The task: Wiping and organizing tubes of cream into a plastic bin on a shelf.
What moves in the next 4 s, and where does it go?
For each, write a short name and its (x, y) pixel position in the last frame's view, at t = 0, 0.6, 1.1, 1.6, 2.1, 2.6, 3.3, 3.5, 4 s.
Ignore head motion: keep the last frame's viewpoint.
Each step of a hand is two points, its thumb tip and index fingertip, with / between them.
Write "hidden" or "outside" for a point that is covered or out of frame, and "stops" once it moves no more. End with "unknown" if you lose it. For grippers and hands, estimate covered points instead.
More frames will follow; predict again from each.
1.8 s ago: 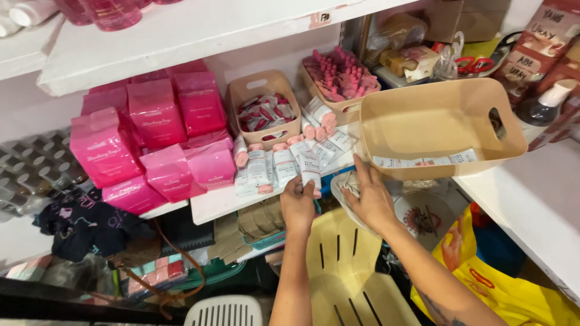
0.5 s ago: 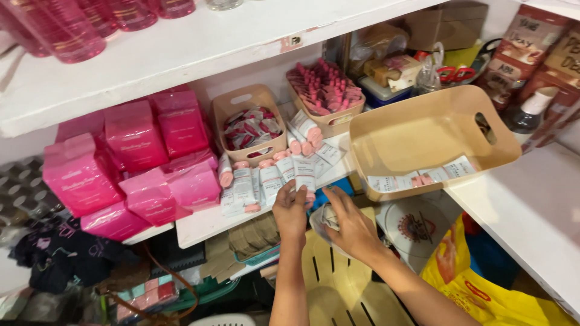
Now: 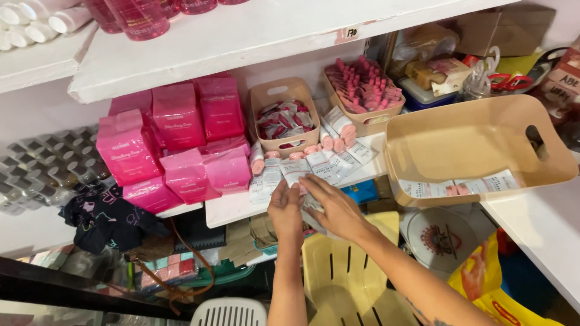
off-white wiping cloth: (313, 208) (304, 199) (313, 195) (312, 187) (300, 181) (310, 187) (304, 188) (305, 190) (309, 195)
white cream tube with pink cap: (295, 173) (287, 167) (295, 162) (295, 161) (291, 159) (285, 163) (290, 160) (291, 162) (292, 165)
left hand: (295, 186)/(287, 180) (293, 181)/(282, 177) (299, 189)/(290, 179) (286, 195)/(279, 185) (293, 197)/(284, 187) (302, 191)/(295, 176) stops
right hand: (307, 211)/(301, 176) (303, 189)/(292, 172) (310, 184)/(303, 169) (309, 180)/(304, 166) (303, 175)/(294, 159) (312, 185)/(306, 164) (313, 196)/(305, 177) (312, 197)/(305, 178) (314, 201)/(305, 178)

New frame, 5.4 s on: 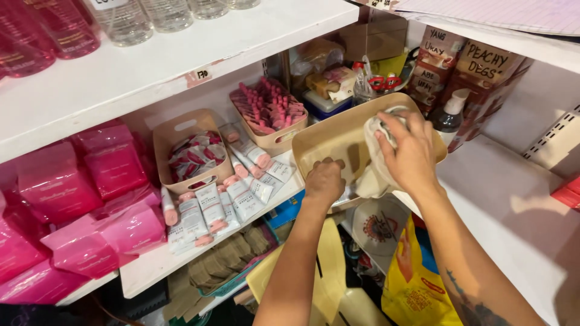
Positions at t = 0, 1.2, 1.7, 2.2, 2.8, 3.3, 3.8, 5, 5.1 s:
large beige plastic bin: (362, 149) (387, 187) (375, 158) (376, 148) (368, 143) (372, 147) (370, 150) (376, 151) (377, 149)
off-white wiping cloth: (381, 149) (453, 179) (425, 128) (378, 96) (368, 159) (376, 133) (394, 139) (387, 146) (399, 130)
left hand: (341, 181)/(343, 166) (391, 252)/(397, 257) (413, 234)/(407, 229) (349, 211)/(361, 182) (355, 189)/(354, 180) (352, 176)/(360, 155) (362, 146)/(360, 136) (352, 149)/(351, 147) (357, 147)/(355, 144)
right hand: (376, 137)/(378, 116) (428, 184)/(487, 149) (423, 150)/(427, 132) (383, 107)/(375, 89) (375, 185)/(364, 151) (379, 147)/(381, 117) (392, 150)/(392, 125) (393, 143)/(375, 141) (412, 138)/(387, 121)

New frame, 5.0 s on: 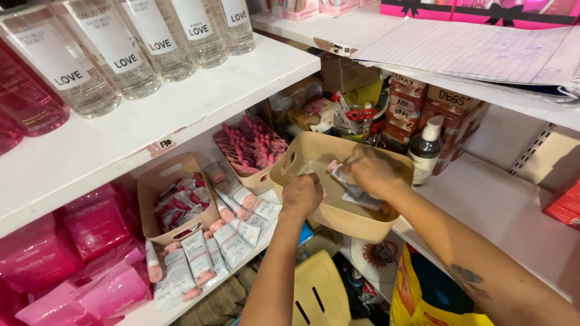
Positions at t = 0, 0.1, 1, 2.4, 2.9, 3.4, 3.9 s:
off-white wiping cloth: (352, 177) (362, 160) (365, 193) (203, 273) (188, 314) (190, 317) (248, 274)
white cream tube with pink cap: hidden hidden hidden (238, 287) (229, 314) (231, 283) (232, 255)
left hand: (316, 183)/(317, 181) (321, 181)/(320, 177) (330, 177)/(334, 169) (208, 294)/(225, 281) (192, 302)/(207, 287) (203, 296)/(218, 282) (218, 275)/(210, 265)
right hand: (356, 174)/(340, 173) (375, 168)/(349, 152) (375, 196)/(361, 174) (214, 286)/(199, 266) outside/(180, 320) outside/(183, 321) (252, 281)/(250, 252)

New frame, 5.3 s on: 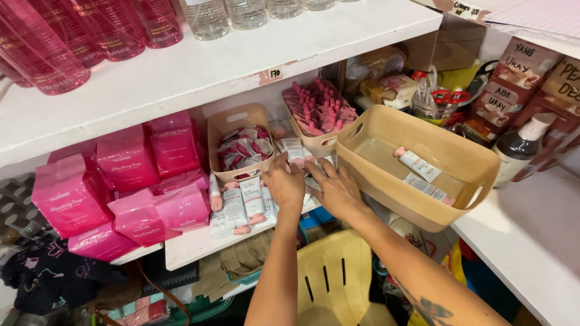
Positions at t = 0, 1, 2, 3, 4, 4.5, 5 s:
off-white wiping cloth: (317, 177) (486, 180) (395, 139) (288, 264) (335, 235) (410, 182) (376, 204)
white cream tube with pink cap: hidden hidden (355, 168) (275, 247) (306, 219) (324, 202) (337, 173)
left hand: (293, 165)/(286, 154) (418, 158)/(423, 140) (338, 165)/(363, 158) (269, 248)/(285, 238) (312, 225)/(297, 214) (336, 212)/(317, 202) (346, 181)/(329, 173)
right hand: (310, 190)/(308, 163) (444, 183)/(442, 173) (394, 143)/(401, 108) (295, 283)/(280, 263) (324, 252)/(315, 234) (402, 195)/(403, 171) (378, 228)/(369, 202)

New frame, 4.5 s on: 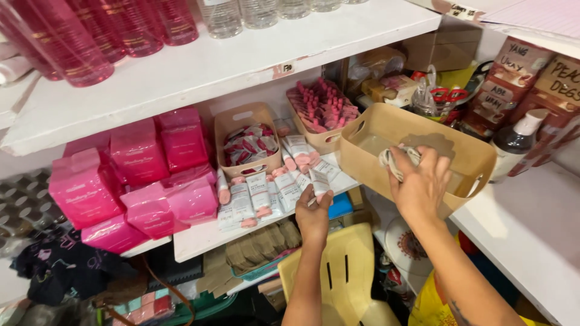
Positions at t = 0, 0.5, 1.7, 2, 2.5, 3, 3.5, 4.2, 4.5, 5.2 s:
large beige plastic bin: (415, 160) (415, 160) (410, 157) (410, 154) (410, 168) (409, 162) (409, 163) (431, 158) (432, 169) (432, 169)
off-white wiping cloth: (397, 160) (367, 183) (408, 153) (409, 189) (414, 208) (417, 199) (419, 209) (446, 187) (454, 171) (383, 194)
white cream tube with pink cap: (320, 185) (331, 159) (258, 148) (262, 158) stops
white cream tube with pink cap: (414, 154) (414, 154) (414, 154) (414, 154) (414, 154) (414, 154) (421, 198) (379, 149) (366, 183) (378, 231)
white cream tube with pink cap: hidden hidden hidden (363, 161) (364, 174) (399, 165) (396, 168) (365, 169) (354, 208) (358, 249)
left hand: (331, 193)/(314, 186) (340, 166)/(325, 159) (270, 142)/(257, 143) (362, 164)/(341, 154) (392, 187)/(395, 179) (401, 175)/(393, 159) (408, 192)/(414, 186) (380, 155)/(384, 151) (366, 196)/(370, 189) (377, 243)/(377, 224)
right hand: (390, 173)/(390, 151) (369, 205)/(360, 180) (393, 165)/(402, 141) (406, 206)/(399, 192) (417, 225)/(405, 206) (419, 216)/(408, 201) (422, 218)/(411, 204) (435, 203)/(439, 177) (450, 166)/(460, 152) (380, 210)/(372, 192)

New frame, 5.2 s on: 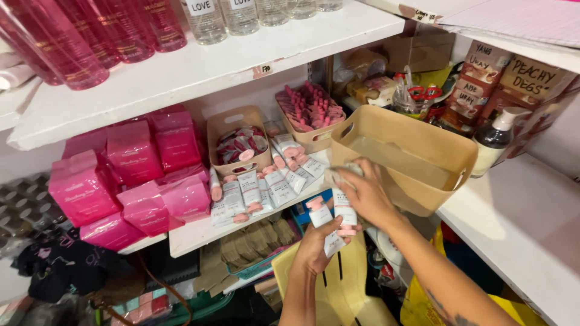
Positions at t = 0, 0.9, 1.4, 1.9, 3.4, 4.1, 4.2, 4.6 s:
off-white wiping cloth: (344, 174) (250, 232) (242, 212) (221, 158) (323, 206) (275, 272) (284, 239) (274, 262)
white cream tube with pink cap: (344, 210) (236, 215) (201, 202) (194, 167) (213, 162) stops
white cream tube with pink cap: (324, 226) (241, 250) (209, 218) (194, 199) (290, 234) (271, 240) (271, 237) (275, 232)
left hand: (339, 218)/(341, 203) (249, 240)/(248, 227) (223, 207)/(220, 201) (206, 188)/(207, 185) (279, 229)/(291, 217) (243, 239)/(264, 222) (242, 235)/(264, 217) (250, 237)/(269, 219)
right hand: (342, 188)/(334, 172) (257, 248)/(244, 234) (241, 233)/(227, 212) (221, 174)/(211, 158) (324, 217)/(321, 200) (281, 281)/(269, 267) (284, 246)/(277, 227) (279, 277)/(268, 258)

